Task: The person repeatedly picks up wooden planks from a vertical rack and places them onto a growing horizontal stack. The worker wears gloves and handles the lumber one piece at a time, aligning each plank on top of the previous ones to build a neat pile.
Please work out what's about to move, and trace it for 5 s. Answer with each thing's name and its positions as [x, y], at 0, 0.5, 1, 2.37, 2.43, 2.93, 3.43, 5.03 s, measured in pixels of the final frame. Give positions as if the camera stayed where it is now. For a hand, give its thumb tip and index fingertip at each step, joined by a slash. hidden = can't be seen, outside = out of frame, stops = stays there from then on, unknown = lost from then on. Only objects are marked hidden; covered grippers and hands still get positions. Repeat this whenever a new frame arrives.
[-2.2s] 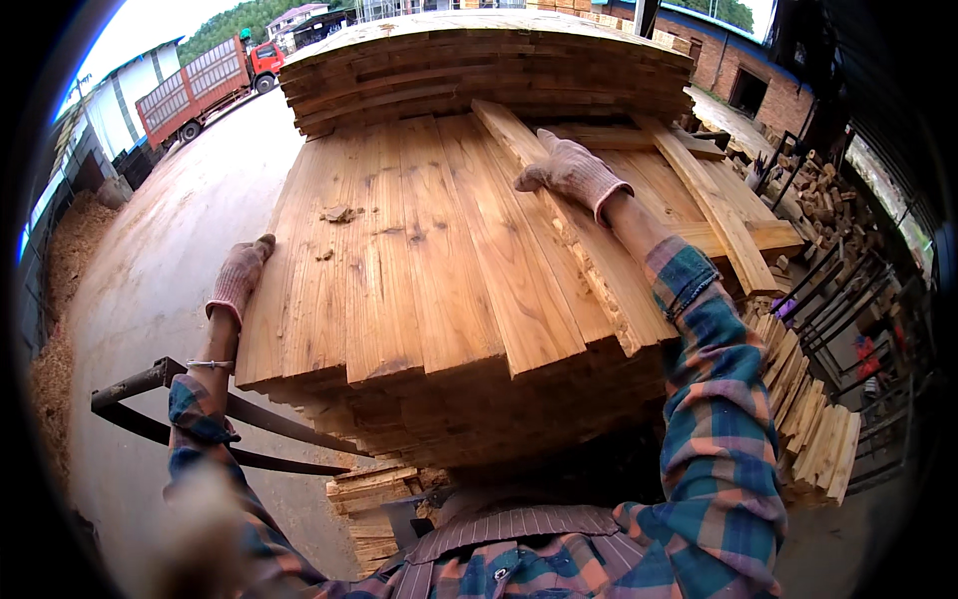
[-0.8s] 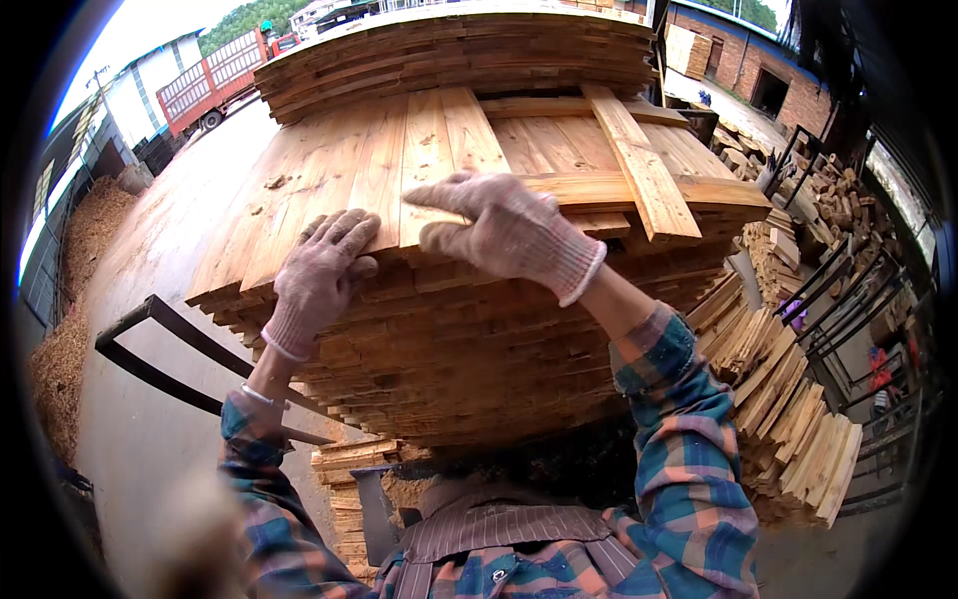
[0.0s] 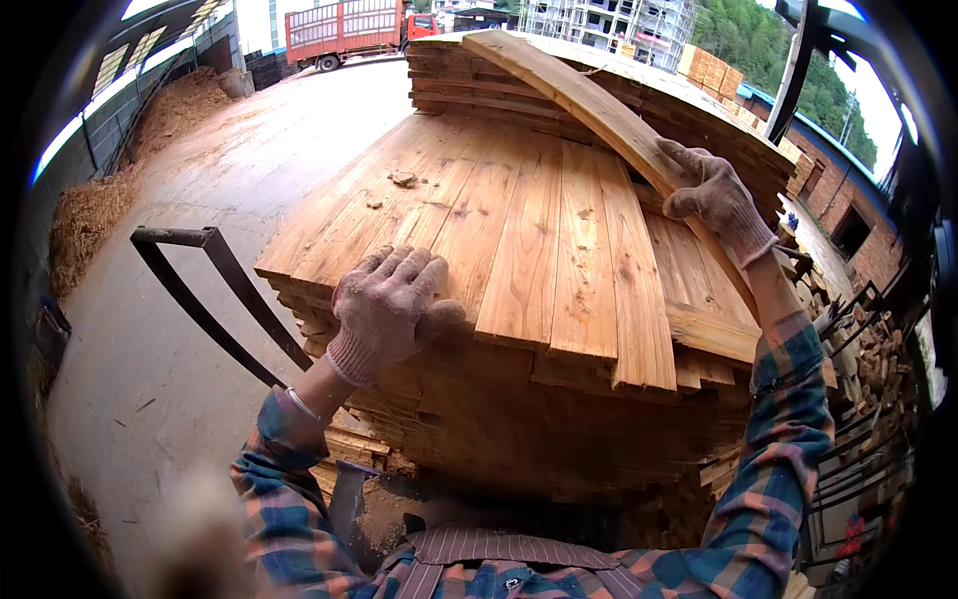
long narrow wooden plank: [636, 142] [561, 156] [517, 149] stops
wide pale wooden plank: hidden hidden hidden [733, 463] [733, 463] [731, 474] [779, 468] hidden
left hand: [472, 309]/[435, 269] [474, 316]/[436, 277] [454, 308]/[425, 272] [687, 443]/[672, 442] [686, 435]/[669, 434] [715, 473]/[709, 474] [727, 534]/[731, 500] [622, 519]/[623, 504]
right hand: [669, 210]/[661, 143] [559, 171]/[539, 143] [611, 226]/[642, 211] [689, 516]/[684, 512] [690, 509]/[683, 505] [708, 506]/[701, 506] [764, 490]/[763, 477] [654, 524]/[669, 503]

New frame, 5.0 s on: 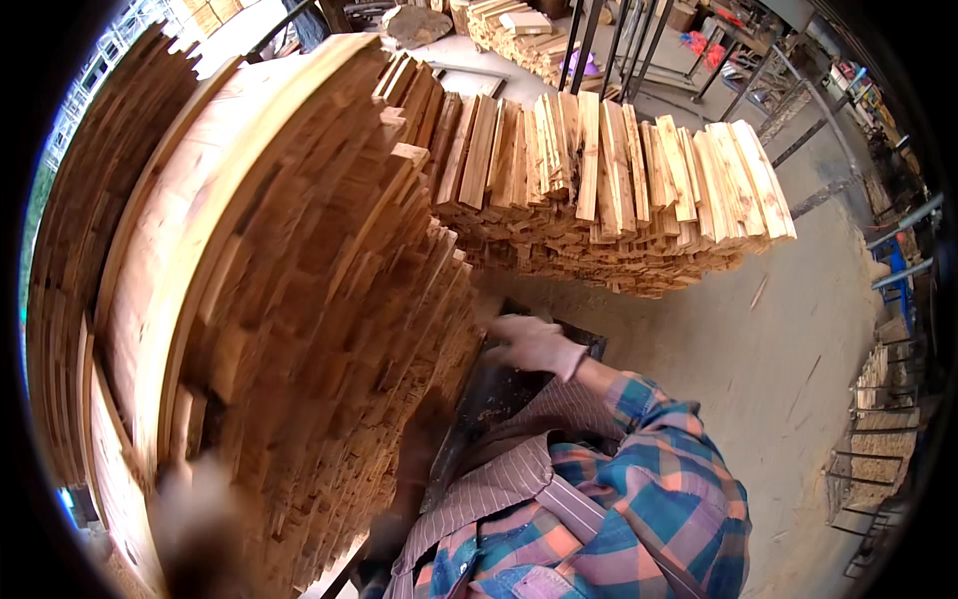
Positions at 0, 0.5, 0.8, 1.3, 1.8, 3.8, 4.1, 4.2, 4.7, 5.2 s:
bundle of wooden planks: [464, 150] [464, 150] [454, 150] [481, 141] [501, 149] [213, 212] [203, 233] [190, 274] [192, 255] [184, 279]
left hand: [453, 411]/[442, 391] [430, 233]/[427, 239] [395, 213]/[401, 221] [475, 202]/[482, 210] [505, 214]/[499, 217] [124, 499]/[122, 482] [103, 491]/[112, 459] [105, 504]/[115, 473] [164, 531]/[95, 469] [161, 496]/[115, 446]
right hand: [476, 376]/[462, 339] [496, 218]/[488, 229] [467, 217]/[461, 229] [521, 202]/[516, 205] [544, 223]/[538, 227] [233, 73]/[233, 69] [212, 112]/[206, 120] [177, 165]/[180, 149] [177, 155]/[183, 155] [153, 202]/[154, 173]

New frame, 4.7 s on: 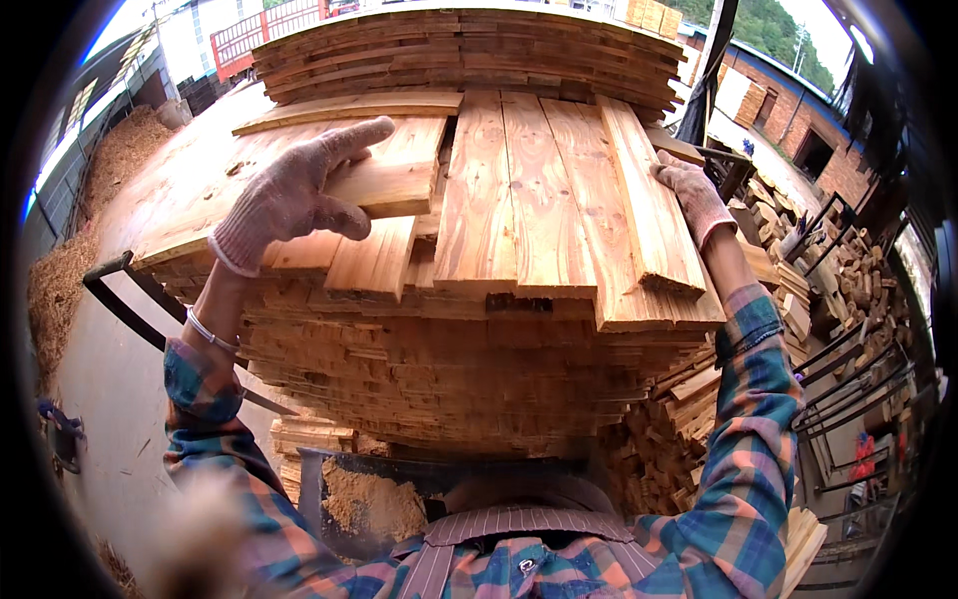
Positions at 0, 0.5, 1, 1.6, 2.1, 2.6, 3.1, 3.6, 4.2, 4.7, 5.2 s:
long narrow wooden plank: [347, 109] [347, 109] [347, 109] [349, 113] [345, 113] [350, 117] hidden hidden hidden hidden [389, 103]
wide pale wooden plank: [284, 210] [280, 236] [308, 218] [318, 219] stops
bundle of wooden planks: [566, 198] [546, 197] [563, 211] [571, 167] [539, 161] [546, 212] [649, 194] stops
plank with dark bark streak: hidden hidden hidden hidden hidden hidden hidden hidden [735, 427] [726, 434] [782, 307]
pale plank with dark knot: [737, 447] [737, 447] [737, 447] [737, 447] [737, 447] [737, 447] [737, 447] [737, 447] [736, 446] [731, 454] [795, 344]
left hand: [369, 241]/[387, 135] [417, 239]/[419, 165] [410, 224]/[411, 177] [427, 128]/[422, 90] [451, 126]/[438, 92] [437, 124]/[432, 85] [478, 302]/[497, 225] [552, 475]/[554, 463] [696, 456]/[690, 457] [695, 468]/[688, 467] [773, 397]/[765, 386]
right hand: [654, 165]/[647, 164] [617, 157]/[628, 143] [660, 189]/[663, 172] [619, 346]/[615, 304] [657, 230]/[660, 181] [634, 185]/[646, 181] [689, 167]/[706, 164] [644, 498]/[639, 498] [685, 469]/[696, 484] [701, 471]/[693, 471] [796, 381]/[780, 376]

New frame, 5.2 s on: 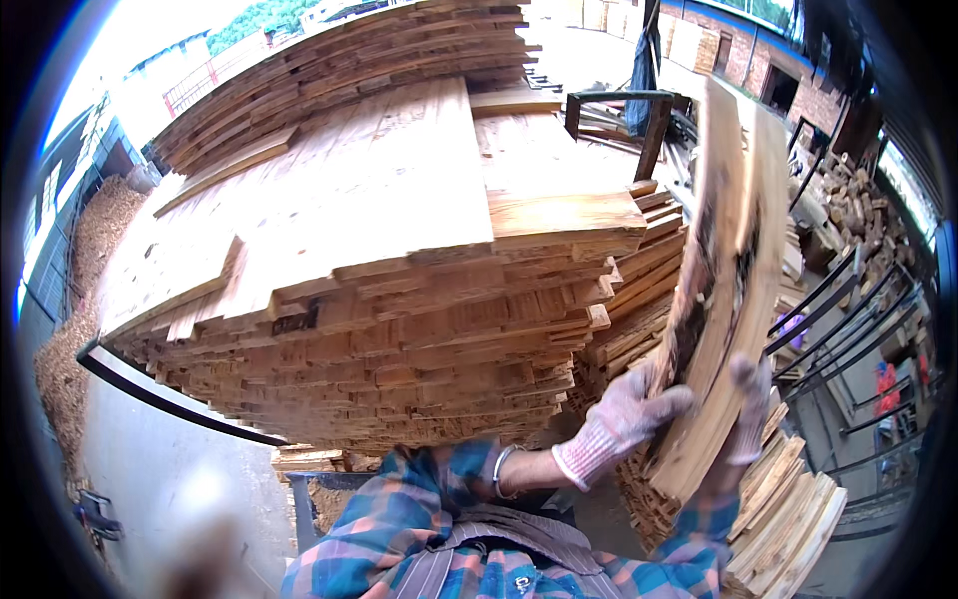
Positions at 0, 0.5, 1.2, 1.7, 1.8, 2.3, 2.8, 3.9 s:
plank with dark bark streak: [707, 255] [524, 183] [524, 148] [520, 163] [520, 163] [520, 163] [520, 163] [521, 149]
pale plank with dark knot: [748, 299] [574, 148] [568, 150] [669, 161] [674, 143] [477, 37] [609, 170] [544, 148]
left hand: [690, 393]/[688, 371] [536, 350]/[549, 311] [577, 288]/[561, 215] [579, 282]/[551, 171] [573, 201]/[547, 77] [555, 5]/outside [469, 158]/[444, 128] [598, 285]/[599, 212]
right hand: [742, 358]/[726, 347] [564, 145]/[555, 138] [571, 148]/[563, 127] [721, 142]/[681, 123] [744, 136]/[692, 112] [717, 65]/[648, 61] [632, 154]/[627, 143] [562, 133]/[581, 139]

